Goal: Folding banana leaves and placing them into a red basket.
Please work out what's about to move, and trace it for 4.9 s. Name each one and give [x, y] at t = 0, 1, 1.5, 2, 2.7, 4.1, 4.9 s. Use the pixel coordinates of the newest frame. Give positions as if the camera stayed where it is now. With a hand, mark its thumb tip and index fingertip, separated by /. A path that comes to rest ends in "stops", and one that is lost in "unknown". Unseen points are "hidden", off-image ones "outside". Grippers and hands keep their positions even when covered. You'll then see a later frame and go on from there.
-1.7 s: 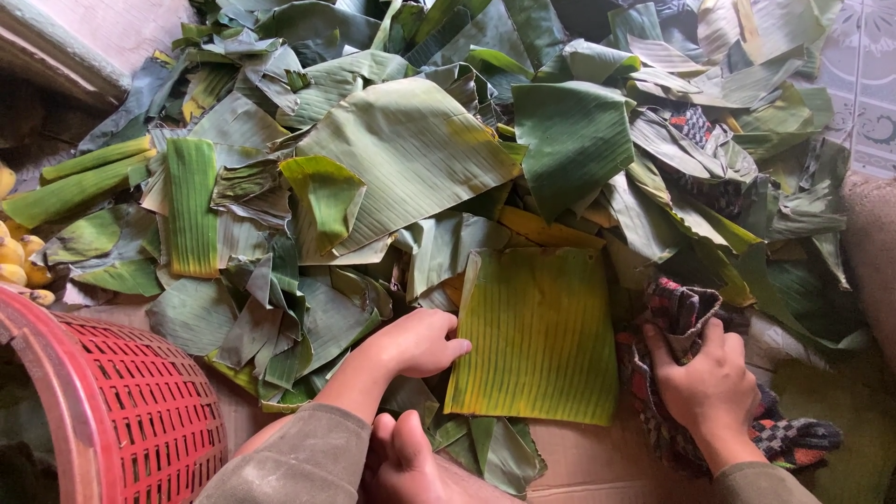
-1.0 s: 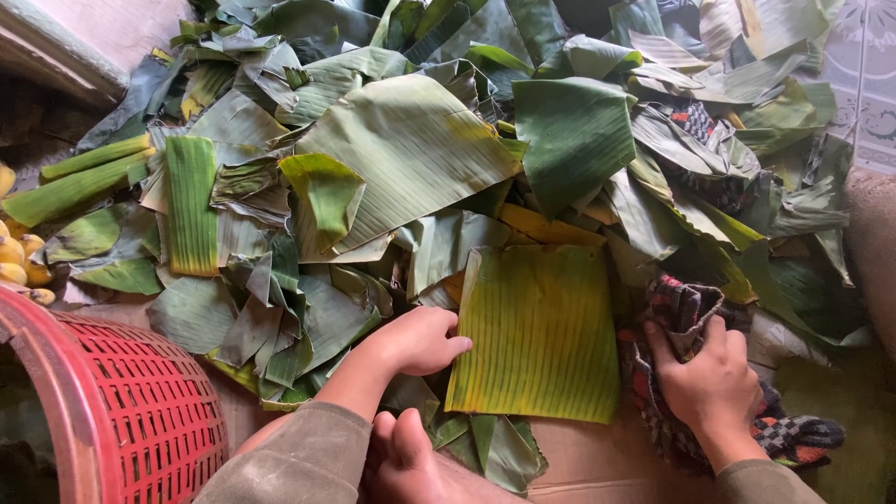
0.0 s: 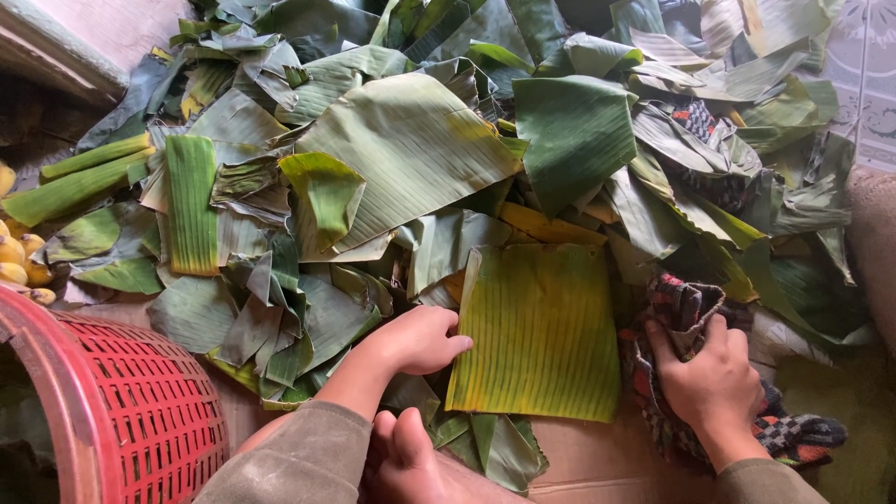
yellow-green square banana leaf: [538, 332] [539, 332] [548, 332] [540, 329] [559, 332] stops
left hand: [462, 345]/[453, 347] [479, 340]/[452, 358] [479, 346]/[467, 359] [487, 332]/[447, 354] [496, 373]/[492, 379] [493, 375]/[492, 372] [487, 367]/[472, 378]

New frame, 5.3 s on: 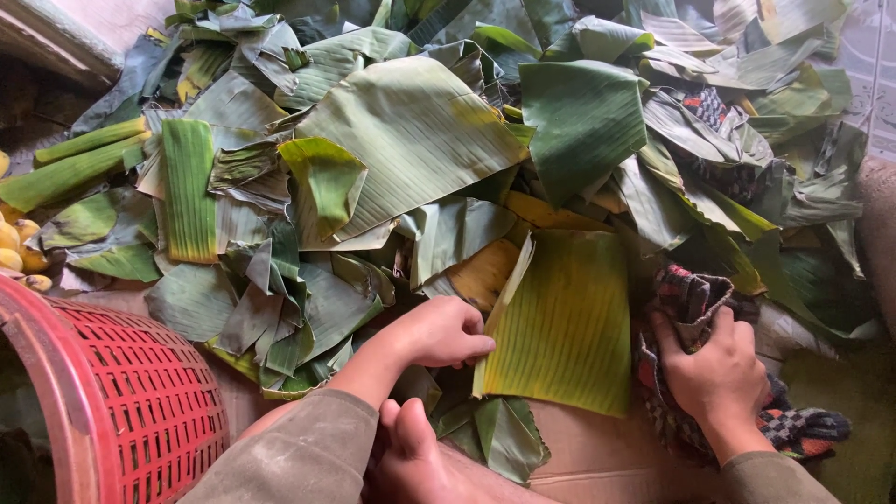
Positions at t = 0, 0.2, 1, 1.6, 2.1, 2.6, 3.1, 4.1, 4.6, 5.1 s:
left hand: [482, 349]/[470, 359] [476, 333]/[463, 331] [476, 340]/[455, 353] [469, 336]/[451, 342] [473, 341]/[454, 348] [474, 342]/[461, 345] [477, 339]/[455, 349] [482, 321]/[483, 337] [489, 343]/[474, 350] [476, 336]/[455, 348]

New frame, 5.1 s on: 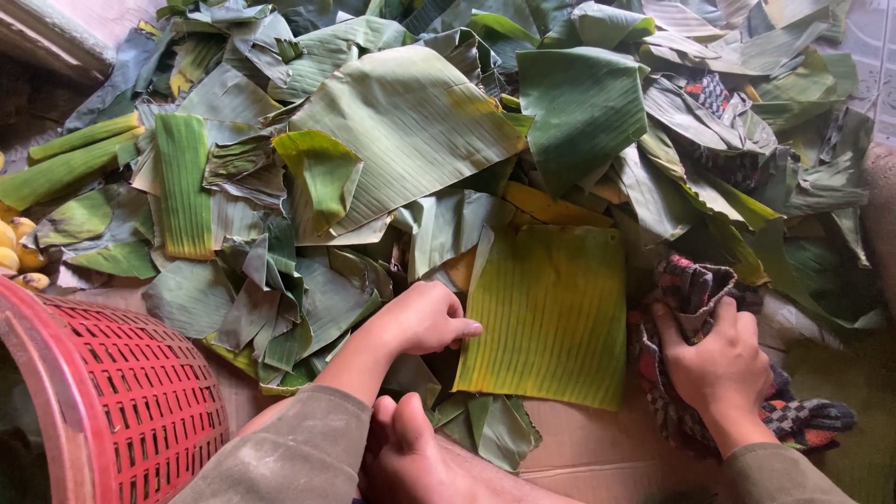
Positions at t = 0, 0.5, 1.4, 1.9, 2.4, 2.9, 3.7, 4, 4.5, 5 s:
left hand: [472, 331]/[451, 344] [473, 332]/[454, 345] [472, 339]/[465, 346] [478, 338]/[463, 345] [472, 338]/[458, 348] [471, 337]/[458, 346] [477, 374]/[461, 379] [471, 365]/[457, 376] [465, 360]/[451, 371] [462, 359]/[451, 370]

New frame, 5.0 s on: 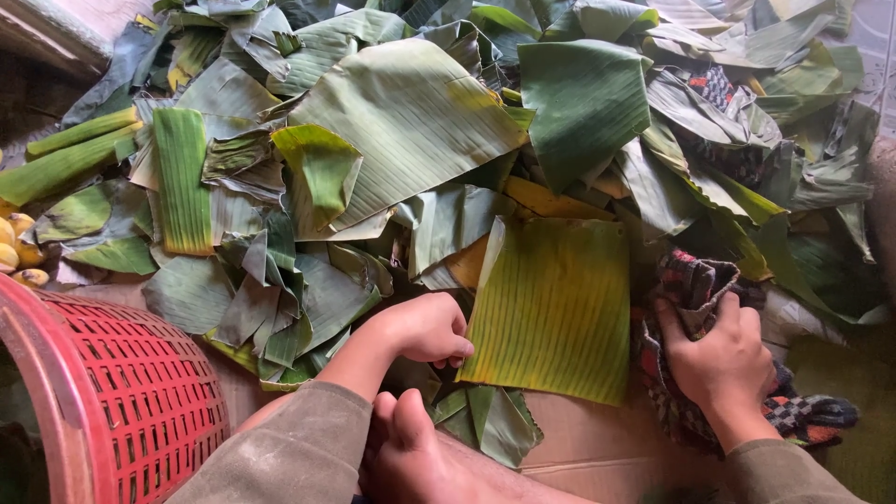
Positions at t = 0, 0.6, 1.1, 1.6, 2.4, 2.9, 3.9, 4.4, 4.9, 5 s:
yellow-green square banana leaf: [550, 308] [555, 306] [558, 294] [557, 299] [554, 302] [558, 303] [548, 303] [549, 300] [517, 270] [505, 268]
left hand: [462, 355]/[450, 367] [466, 345]/[460, 357] [470, 315]/[462, 324] [482, 306]/[463, 332] [479, 309]/[462, 325] [495, 298]/[471, 330] [475, 309]/[461, 318] [477, 300]/[465, 318] [440, 266]/[441, 262] [416, 270]/[408, 252]

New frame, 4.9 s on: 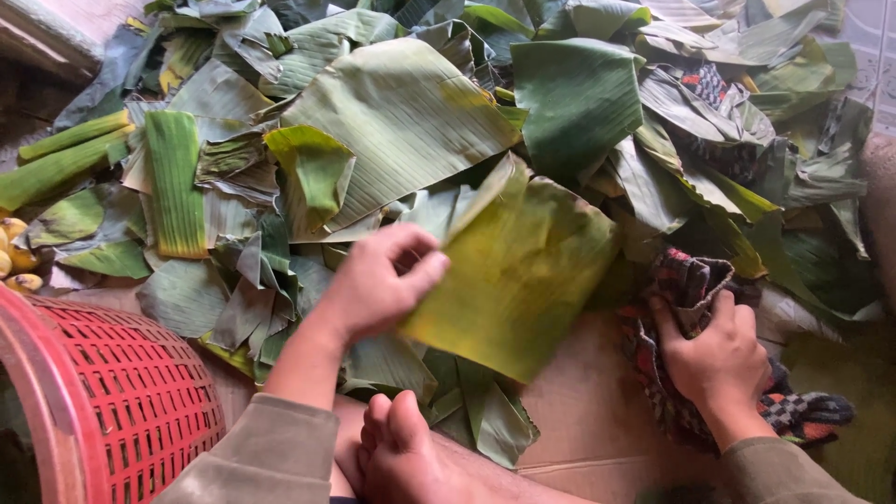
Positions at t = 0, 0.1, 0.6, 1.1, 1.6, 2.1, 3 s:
yellow-green square banana leaf: [512, 269] [501, 266] [516, 269] [538, 300] [549, 318] [535, 256] [647, 281]
checkered cloth: [696, 326] [695, 325] [694, 328] [697, 328] [792, 300] [526, 324] [717, 356]
left hand: [436, 265]/[436, 261] [412, 269]/[404, 251] [424, 296]/[444, 289] [431, 281]/[443, 282] [449, 316]/[445, 329] [424, 325]/[434, 335] [448, 299]/[469, 265]
right hand: [656, 306]/[708, 312] [655, 307]/[707, 312] [656, 310]/[706, 315] [662, 319]/[711, 312] [809, 265]/[860, 270] [495, 340]/[482, 299] [676, 372]/[721, 328]

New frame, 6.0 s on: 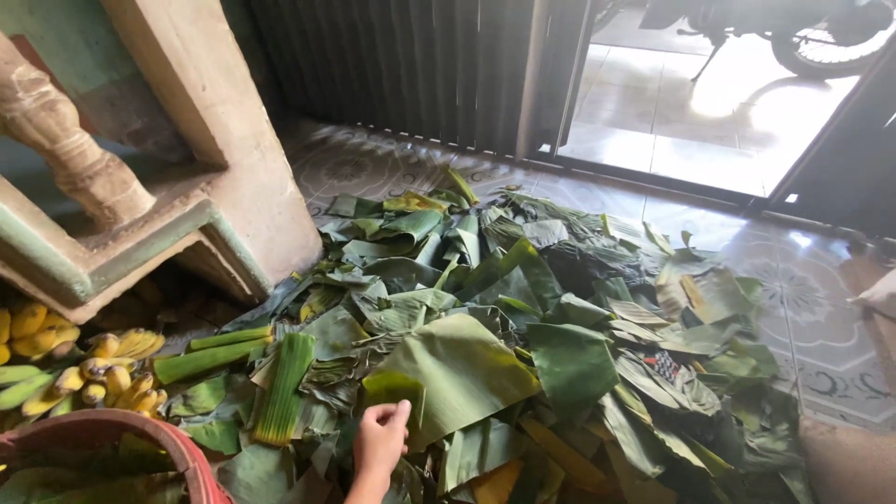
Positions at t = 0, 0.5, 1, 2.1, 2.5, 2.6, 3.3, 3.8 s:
large pale banana leaf with curled end: [451, 375] [448, 369] [564, 429] outside outside outside [531, 502] [540, 503]
left hand: [404, 406]/[400, 416] [376, 397]/[372, 395] outside [472, 450]/[491, 433] [505, 457]/[494, 430] [491, 456]/[479, 425] [467, 420]/[464, 439] [482, 433]/[468, 456]

